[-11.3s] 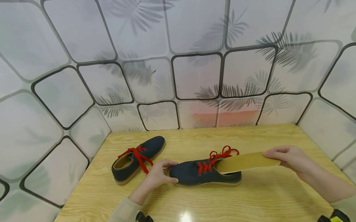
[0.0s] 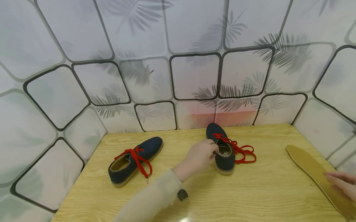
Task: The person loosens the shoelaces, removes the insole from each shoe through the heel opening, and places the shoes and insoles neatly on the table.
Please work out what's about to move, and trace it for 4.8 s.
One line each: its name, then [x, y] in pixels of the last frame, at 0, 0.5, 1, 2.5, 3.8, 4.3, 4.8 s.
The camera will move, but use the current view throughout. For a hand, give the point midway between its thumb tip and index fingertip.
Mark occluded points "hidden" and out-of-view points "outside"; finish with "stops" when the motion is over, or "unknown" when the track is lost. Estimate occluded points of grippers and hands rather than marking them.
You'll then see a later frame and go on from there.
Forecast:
left hand: [215, 154] [202, 152] [188, 147] [137, 145] [113, 155] [114, 161] [114, 162]

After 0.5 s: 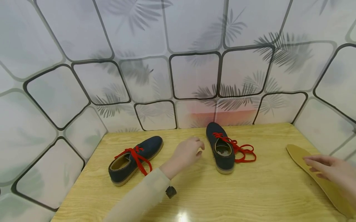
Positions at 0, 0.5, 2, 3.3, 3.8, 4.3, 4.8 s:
left hand: [202, 151] [188, 146] [137, 145] [113, 154] [114, 160] stops

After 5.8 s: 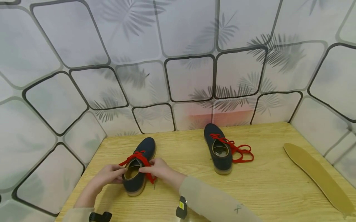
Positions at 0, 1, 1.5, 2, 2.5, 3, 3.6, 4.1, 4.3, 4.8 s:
navy shoe with red laces: [139, 165] [149, 159] [158, 157] [166, 160] [173, 163] [181, 174] [187, 180] [188, 185] [189, 187] [189, 189]
left hand: [126, 169] [139, 165] [149, 159] [155, 160] [154, 152] [154, 154] [157, 167] [156, 178] [156, 183] [153, 190]
right hand: [144, 167] [156, 162] [166, 158] [175, 162] [183, 161] [195, 171] [201, 170] [202, 172] [202, 172] [202, 175]

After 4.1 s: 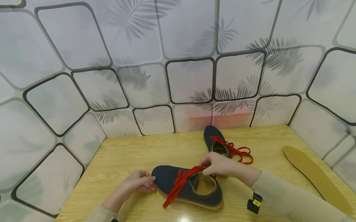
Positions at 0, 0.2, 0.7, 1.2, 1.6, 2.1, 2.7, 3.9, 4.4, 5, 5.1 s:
left hand: [156, 179] [156, 184] [153, 191] [151, 196] [153, 190] [157, 188] stops
right hand: [201, 173] [202, 173] [201, 176] [199, 173] [198, 173] [198, 174] [197, 161] [192, 170] [190, 161] [191, 169] [190, 171]

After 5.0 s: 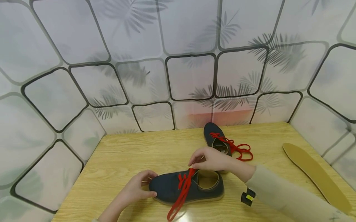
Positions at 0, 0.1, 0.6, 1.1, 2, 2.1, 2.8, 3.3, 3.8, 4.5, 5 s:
right hand: [191, 167] [190, 168] [192, 168] [193, 172] [193, 174] [193, 173] [198, 166] [193, 169] [194, 172] [199, 164] [193, 172]

